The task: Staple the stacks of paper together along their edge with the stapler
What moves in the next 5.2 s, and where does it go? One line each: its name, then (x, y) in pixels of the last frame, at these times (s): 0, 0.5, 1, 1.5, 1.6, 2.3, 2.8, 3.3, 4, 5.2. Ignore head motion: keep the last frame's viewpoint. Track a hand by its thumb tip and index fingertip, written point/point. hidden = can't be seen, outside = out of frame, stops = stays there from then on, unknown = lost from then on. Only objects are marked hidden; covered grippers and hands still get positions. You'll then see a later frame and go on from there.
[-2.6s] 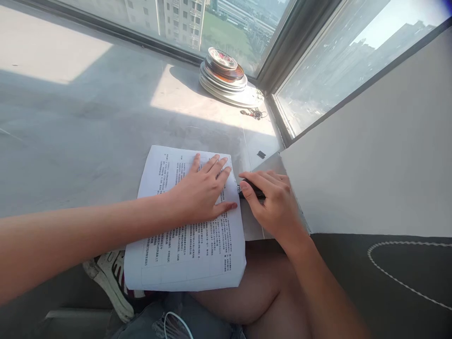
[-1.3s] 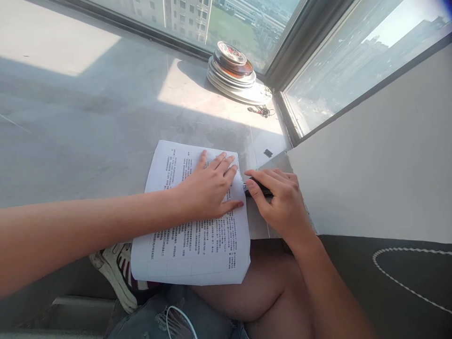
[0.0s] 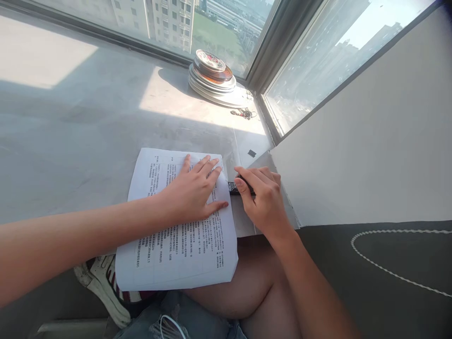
stack of printed paper: (179, 226) (179, 225) (176, 226) (178, 224) (175, 224) (168, 225) (168, 225) (160, 227) (163, 225) (183, 221)
left hand: (228, 202)/(226, 169) (227, 203)/(229, 181) (228, 207)/(238, 200) (226, 204)/(232, 184) (227, 205)/(230, 187) (223, 206)/(221, 188) (221, 197)/(211, 166) (221, 202)/(211, 195) (221, 198)/(215, 200) (224, 201)/(220, 193)
right hand: (238, 179)/(231, 172) (250, 174)/(243, 177) (251, 174)/(245, 177) (252, 172)/(250, 178) (246, 173)/(245, 183) (243, 180)/(241, 187) (243, 181)/(241, 188) (244, 184)/(242, 190) (243, 186)/(241, 192) (240, 186)/(238, 191)

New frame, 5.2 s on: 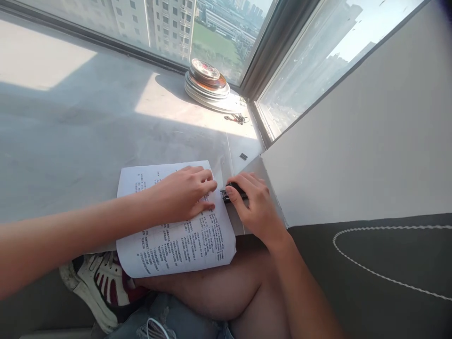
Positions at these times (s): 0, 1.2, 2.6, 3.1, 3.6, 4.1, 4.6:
black stapler: (237, 193) (244, 191) (242, 191) (242, 191) (240, 191) (249, 188) (250, 188)
left hand: (215, 202)/(212, 195) (211, 202)/(228, 203) (213, 202)/(231, 203) (212, 200)/(226, 199) unknown
right hand: (229, 187)/(228, 192) (236, 183)/(233, 190) (231, 183)/(230, 190) (232, 182)/(229, 190) (231, 183)/(230, 192) (227, 186)/(228, 193) (253, 175)/(247, 184)

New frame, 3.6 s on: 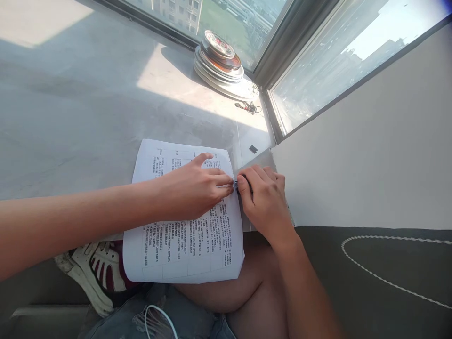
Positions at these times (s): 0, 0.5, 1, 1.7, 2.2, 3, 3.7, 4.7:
stack of printed paper: (185, 215) (184, 216) (184, 216) (180, 209) (164, 183) (174, 182) (182, 186) (198, 196)
black stapler: (250, 186) (258, 183) (256, 184) (258, 177) (237, 200) (254, 170) (222, 171) (214, 175)
right hand: (241, 177)/(238, 186) (235, 180)/(235, 187) (265, 170)/(256, 178) (260, 183)/(260, 169) (247, 210)/(247, 205) (258, 183)/(261, 172) (227, 186)/(234, 182) (216, 189)/(222, 181)

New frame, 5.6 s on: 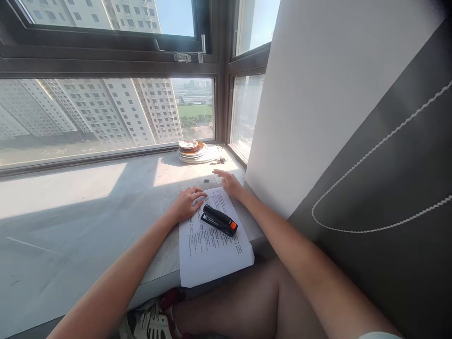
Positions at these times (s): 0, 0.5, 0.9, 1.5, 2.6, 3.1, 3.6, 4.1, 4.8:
stack of printed paper: (212, 236) (212, 237) (193, 233) (128, 249) (190, 234) (199, 227) stops
black stapler: (219, 220) (219, 220) (197, 215) (137, 226) (200, 219) (205, 212) (211, 213) (212, 212) (218, 217)
strip of staples: (206, 181) (206, 181) (206, 181) (206, 181) (206, 181) (206, 181) (183, 185) (156, 191) (157, 191)
left hand: (203, 201)/(207, 197) (213, 192)/(212, 181) (193, 192)/(196, 183) (142, 198)/(145, 187) (184, 208)/(191, 199) (188, 202)/(194, 195) (148, 196)/(148, 189) (157, 194)/(157, 187) (187, 196)/(192, 194)
right hand: (224, 182)/(210, 177) (238, 188)/(230, 190) (239, 190)/(230, 190) (240, 192)/(230, 193) (203, 217)/(203, 204) (204, 213)/(200, 202) (207, 213)/(204, 203) (206, 213)/(202, 202) (224, 206)/(217, 203)

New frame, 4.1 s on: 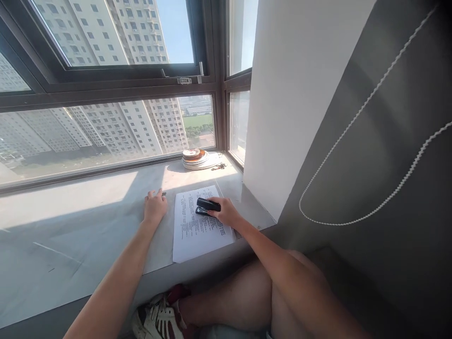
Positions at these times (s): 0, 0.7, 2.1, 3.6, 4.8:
left hand: (165, 197)/(164, 192) (190, 198)/(195, 197) (189, 193)/(195, 193) (186, 194)/(187, 196) (167, 196)/(166, 197)
right hand: (206, 212)/(203, 203) (223, 206)/(216, 203) (207, 208)/(197, 207) (212, 195)/(210, 197) (224, 191)/(222, 194)

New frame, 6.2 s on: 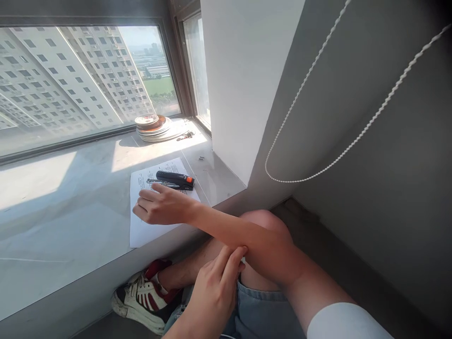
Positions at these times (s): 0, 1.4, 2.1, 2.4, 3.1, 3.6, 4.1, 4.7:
strip of staples: hidden (227, 248) (152, 229) (172, 238) (263, 259) (245, 246) (222, 231) (223, 228)
left hand: (239, 266)/(253, 247) (219, 247)/(227, 244) (156, 224)/(151, 225) (174, 235)/(173, 234) (256, 259)/(261, 259) (243, 245)/(244, 246) (221, 229)/(221, 232) (220, 231)/(220, 244)
right hand: (150, 206)/(149, 212) (136, 235)/(140, 245) (149, 207)/(149, 209) (157, 199)/(157, 205) (165, 200)/(161, 207) (166, 200)/(161, 209) (164, 200)/(161, 208) (167, 201)/(165, 210)

